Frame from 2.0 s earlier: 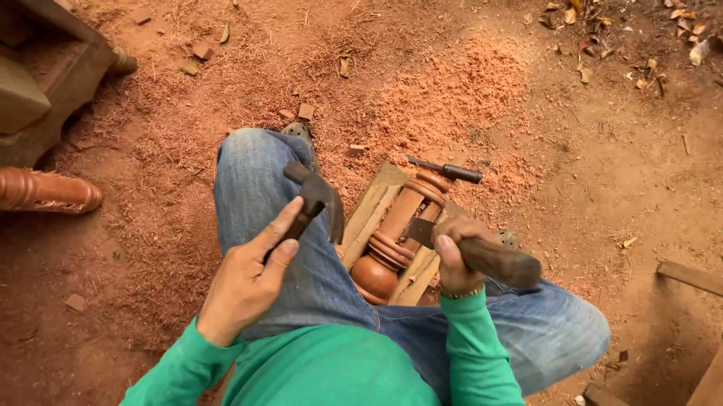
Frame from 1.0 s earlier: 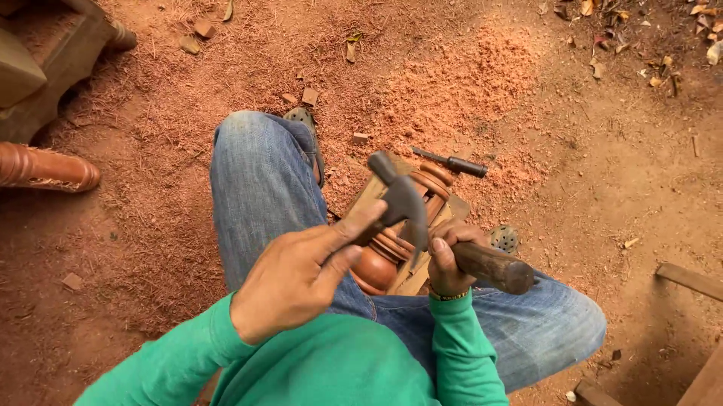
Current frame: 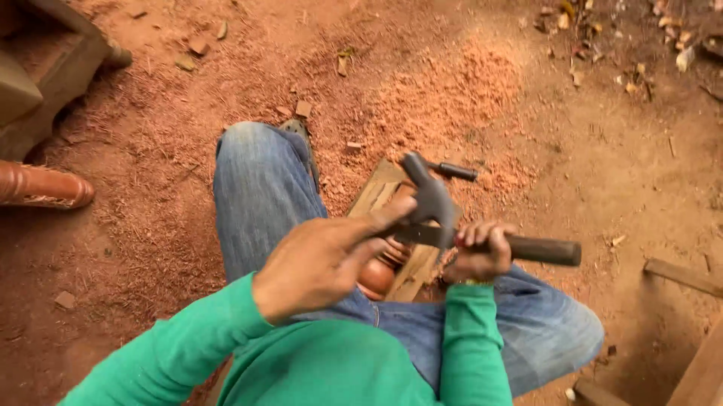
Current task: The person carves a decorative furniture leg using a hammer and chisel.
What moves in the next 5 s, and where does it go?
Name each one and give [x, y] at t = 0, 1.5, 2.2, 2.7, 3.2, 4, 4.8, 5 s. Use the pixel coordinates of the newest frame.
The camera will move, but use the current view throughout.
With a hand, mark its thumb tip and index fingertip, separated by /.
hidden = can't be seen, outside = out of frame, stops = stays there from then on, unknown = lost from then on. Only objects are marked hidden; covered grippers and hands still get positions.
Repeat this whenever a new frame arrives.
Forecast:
claw hammer with dark handle: [395, 223] [499, 256] [429, 227] [401, 227] [419, 238] [455, 253] [391, 215] [320, 195]
wide flat chisel with wooden handle: [491, 245] [455, 225] [492, 233] [467, 253] [479, 253] [444, 236] [470, 254] [470, 254]
left hand: [378, 251]/[410, 204] [452, 287]/[506, 248] [400, 256]/[439, 213] [380, 256]/[407, 211] [396, 270]/[429, 220] [430, 271]/[478, 237] [367, 233]/[399, 197] [312, 215]/[324, 174]
right hand: [478, 237]/[484, 235] [436, 242]/[448, 237] [461, 226]/[473, 225] [436, 241]/[447, 245] [436, 258]/[447, 203] [412, 208]/[423, 210] [441, 250]/[449, 254] [448, 246]/[456, 249]

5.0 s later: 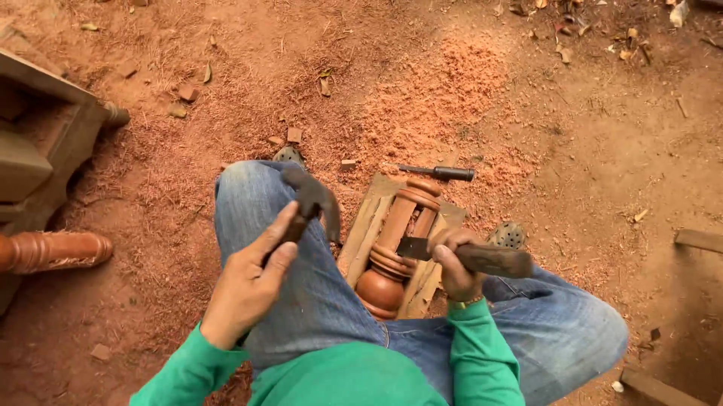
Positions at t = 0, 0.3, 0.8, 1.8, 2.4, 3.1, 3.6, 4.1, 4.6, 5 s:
claw hammer with dark handle: [296, 228] [283, 233] [345, 239] [492, 265] [438, 256] [406, 249] [438, 257] [347, 230] [274, 206] [276, 207]
wide flat chisel with wooden handle: [465, 255] [464, 250] [463, 248] [448, 232] [459, 235] [473, 238] [428, 229] [464, 232] [444, 264] [473, 211]
left hand: [291, 250]/[296, 206] [277, 250]/[281, 215] [335, 263]/[347, 218] [445, 302]/[491, 255] [413, 276]/[445, 237] [384, 276]/[409, 224] [418, 278]/[451, 236] [338, 256]/[353, 215] [270, 228]/[266, 191] [272, 228]/[269, 192]
right hand: [442, 250]/[451, 252] [432, 238]/[448, 249] [430, 243]/[443, 246] [422, 255]/[433, 261] [417, 244]/[424, 250] [409, 235]/[419, 218] [403, 240]/[412, 240] [442, 233]/[451, 230] [424, 246]/[427, 251] [442, 206]/[452, 209]

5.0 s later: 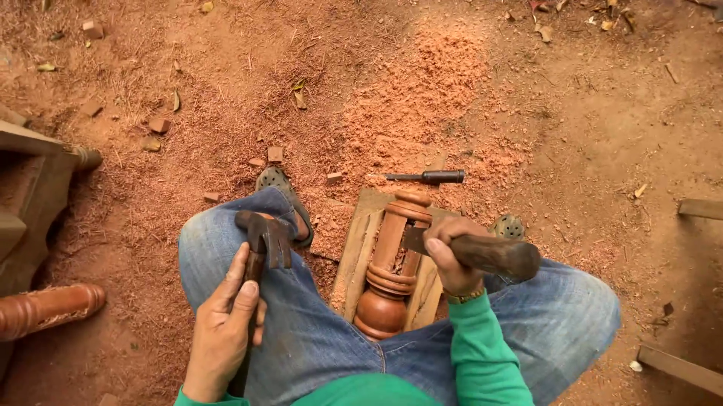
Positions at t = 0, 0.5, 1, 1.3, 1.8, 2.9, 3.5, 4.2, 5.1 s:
claw hammer with dark handle: [254, 267] [328, 282] [469, 287] [374, 227] [317, 235] [331, 223] stops
wide flat chisel with wooden handle: [465, 248] [445, 230] [434, 212] [473, 236] [503, 161] [458, 177] [461, 192] stops
narrow chisel with dark round handle: [428, 177] [428, 177] [428, 177] [428, 177] [428, 177] [428, 177] [446, 163] [388, 313] [381, 289]
left hand: [254, 288]/[248, 247] [328, 312]/[328, 257] [429, 310]/[468, 254] [368, 245]/[376, 201] [329, 229]/[326, 222] [332, 232]/[323, 223] [369, 175]/[361, 167] [381, 331]/[387, 329] [376, 296]/[383, 296]
right hand: [432, 245]/[442, 248] [423, 226]/[425, 218] [423, 229]/[415, 220] [448, 228]/[453, 222] [499, 180]/[486, 168] [462, 169]/[468, 157] [449, 155]/[454, 179] [389, 313]/[366, 326] [388, 286]/[365, 296]

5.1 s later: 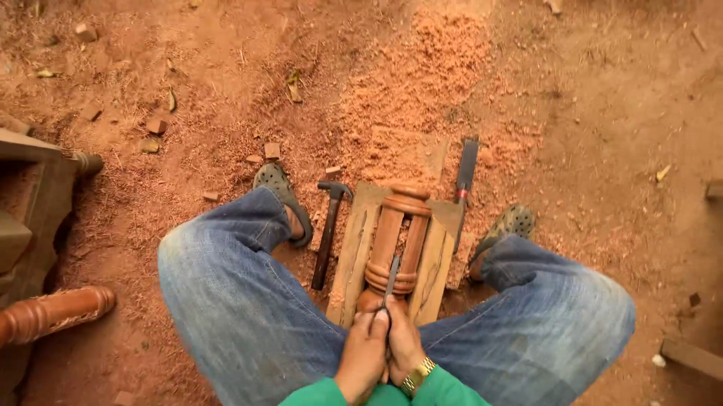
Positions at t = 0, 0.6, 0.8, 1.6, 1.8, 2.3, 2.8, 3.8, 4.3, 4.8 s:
narrow chisel with dark round handle: [386, 302] [388, 300] [389, 317] [389, 298] [390, 283] [390, 296] [390, 301] [392, 300] [389, 304] [382, 327]
left hand: [381, 310]/[389, 309] [385, 333]/[391, 324] [384, 332]/[397, 330] [384, 323]/[390, 317] [386, 307]/[391, 311] [384, 312]/[394, 314] [383, 324]/[393, 326] [388, 310]/[391, 306] [386, 310]/[394, 309] [376, 333]/[390, 335]
right hand: [393, 298]/[371, 310] [391, 325]/[375, 324] [401, 323]/[373, 338] [400, 316]/[382, 316] [403, 304]/[377, 304] [404, 315]/[383, 312] [398, 332]/[389, 323] [403, 319]/[396, 313] [400, 318]/[387, 311] [396, 328]/[388, 358]

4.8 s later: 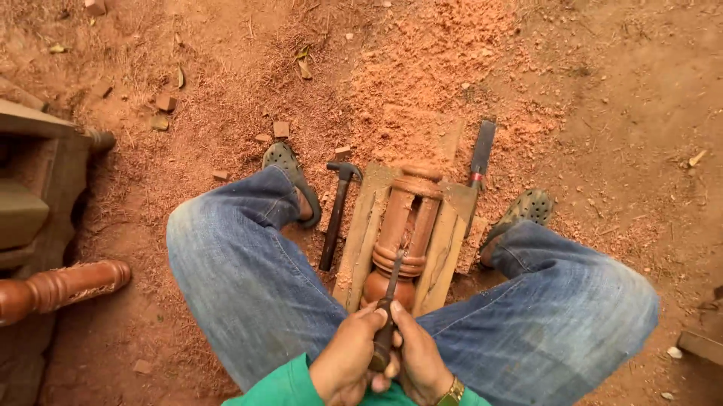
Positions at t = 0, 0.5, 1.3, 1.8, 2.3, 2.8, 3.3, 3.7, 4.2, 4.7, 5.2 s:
claw hammer with dark handle: [337, 213] [337, 213] [337, 213] [337, 213] [337, 213] [337, 213] [337, 213] [342, 220] [340, 198] [368, 94] [407, 126]
narrow chisel with dark round handle: [387, 304] [387, 303] [386, 308] [386, 312] [390, 306] [389, 316] [506, 154] [487, 142] [458, 154] [449, 185] [443, 192]
left hand: [381, 311]/[396, 314] [388, 318]/[395, 307] [385, 308]/[395, 296] [379, 325]/[393, 307] [388, 318]/[398, 303] [383, 334]/[377, 305] [320, 86]/[328, 91] [351, 215]/[326, 209] [346, 194]/[336, 197] [388, 94]/[380, 88] [421, 123]/[409, 107]
right hand: [402, 305]/[393, 335] [399, 298]/[378, 308] [398, 291]/[378, 300] [393, 313]/[376, 309] [398, 297]/[380, 303] [393, 323]/[391, 301] [469, 165]/[475, 149] [481, 129]/[482, 118] [448, 140]/[447, 144] [435, 156]/[440, 160] [431, 161]/[432, 169]

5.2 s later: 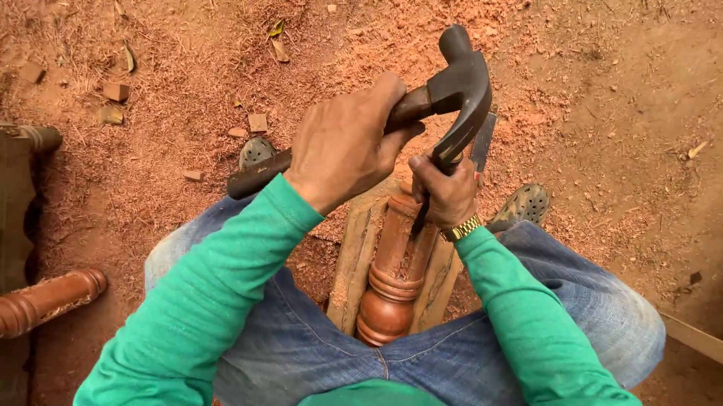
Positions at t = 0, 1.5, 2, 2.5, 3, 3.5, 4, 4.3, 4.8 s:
claw hammer with dark handle: [390, 117] [382, 110] [370, 169] [378, 126] [368, 130] [408, 134] [404, 133] [373, 158] [391, 144]
narrow chisel with dark round handle: [430, 192] [439, 201] [428, 210] [437, 191] [442, 205] [446, 192] [440, 201] [431, 208] [454, 201]
left hand: [407, 123]/[392, 106] [393, 104]/[383, 96] [389, 150]/[399, 149] [398, 128]/[399, 124] [388, 135]/[389, 126] [420, 122]/[413, 118] [415, 116]/[405, 115] [398, 152]/[401, 148] [400, 132]/[400, 127]
right hand: [417, 158]/[418, 166] [428, 163]/[429, 169] [421, 156]/[428, 182] [422, 158]/[428, 177] [420, 215]/[419, 200] [435, 162]/[438, 168] [428, 163]/[433, 175] [421, 174]/[427, 158] [447, 164]/[449, 175]

